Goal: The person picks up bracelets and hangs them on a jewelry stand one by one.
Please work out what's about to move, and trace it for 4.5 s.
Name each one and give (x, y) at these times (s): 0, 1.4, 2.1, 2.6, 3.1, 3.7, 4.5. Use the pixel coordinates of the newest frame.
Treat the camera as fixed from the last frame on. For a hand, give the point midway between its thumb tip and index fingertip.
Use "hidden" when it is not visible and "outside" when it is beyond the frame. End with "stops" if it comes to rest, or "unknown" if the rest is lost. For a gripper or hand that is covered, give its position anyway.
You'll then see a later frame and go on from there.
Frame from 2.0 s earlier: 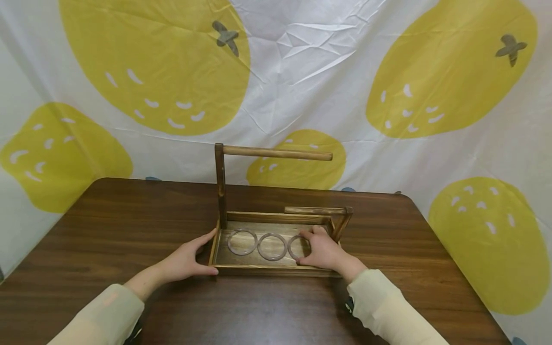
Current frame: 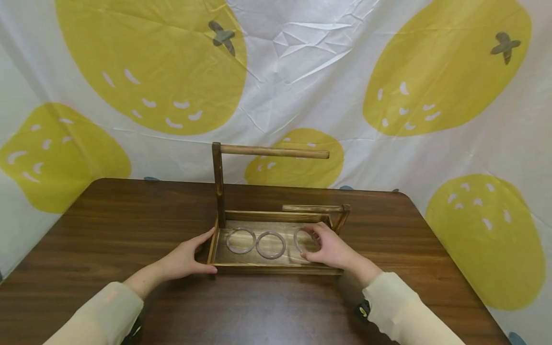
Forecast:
translucent pale purple bracelet: (306, 242) (314, 240) (320, 234) (323, 227) (325, 219) (329, 208) (334, 194)
right hand: (303, 236) (310, 235) (317, 228) (321, 224) (324, 216) (329, 203) (334, 186)

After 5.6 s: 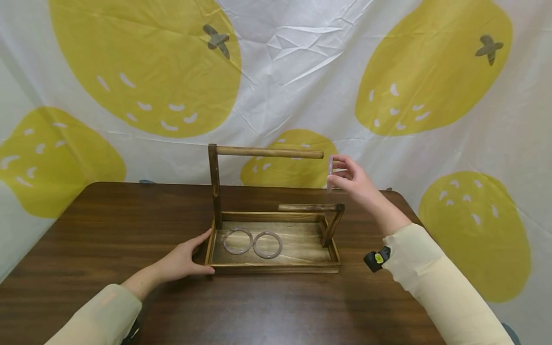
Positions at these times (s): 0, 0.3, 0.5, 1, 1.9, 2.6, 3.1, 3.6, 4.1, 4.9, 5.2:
translucent pale purple bracelet: (330, 175) (330, 172) (330, 168) (329, 162) (323, 154) (315, 150) (309, 148) (304, 146) (295, 145) (278, 146) (270, 146)
right hand: (331, 167) (331, 164) (331, 162) (329, 156) (322, 150) (316, 146) (310, 144) (305, 143) (295, 144) (280, 145) (272, 145)

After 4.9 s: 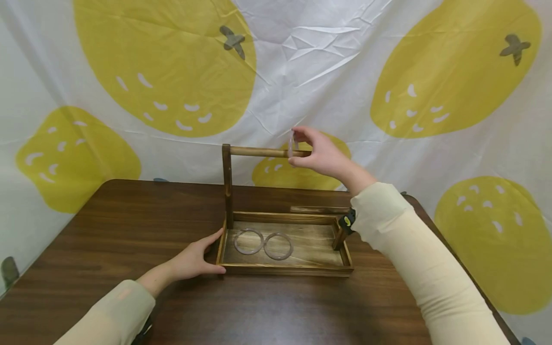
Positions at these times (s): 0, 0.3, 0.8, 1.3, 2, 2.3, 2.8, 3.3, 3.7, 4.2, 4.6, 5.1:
translucent pale purple bracelet: (292, 147) (283, 147) (272, 147) (263, 152) (257, 157) stops
right hand: (293, 146) (285, 146) (274, 145) (267, 150) (263, 155) (261, 157) (260, 158) (257, 155) (263, 154) (271, 167) (273, 176) (275, 191)

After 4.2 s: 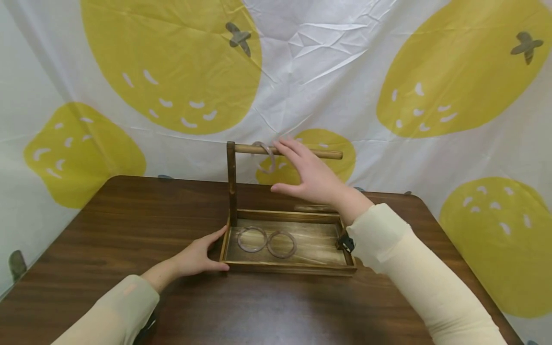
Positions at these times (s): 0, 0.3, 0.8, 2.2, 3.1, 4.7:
right hand: (276, 165) (277, 174) (279, 189) (267, 225) (274, 235) (277, 237)

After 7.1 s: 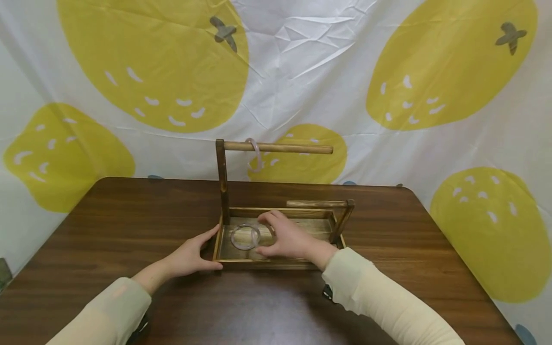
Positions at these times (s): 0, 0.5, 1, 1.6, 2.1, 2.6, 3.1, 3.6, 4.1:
translucent pale purple bracelet: (262, 240) (255, 235) (255, 220) (267, 199) (276, 192) (290, 187) (299, 185) (311, 182) (324, 180)
right hand: (261, 231) (254, 230) (255, 216) (267, 194) (276, 186) (288, 179) (298, 176) (310, 175) (322, 172)

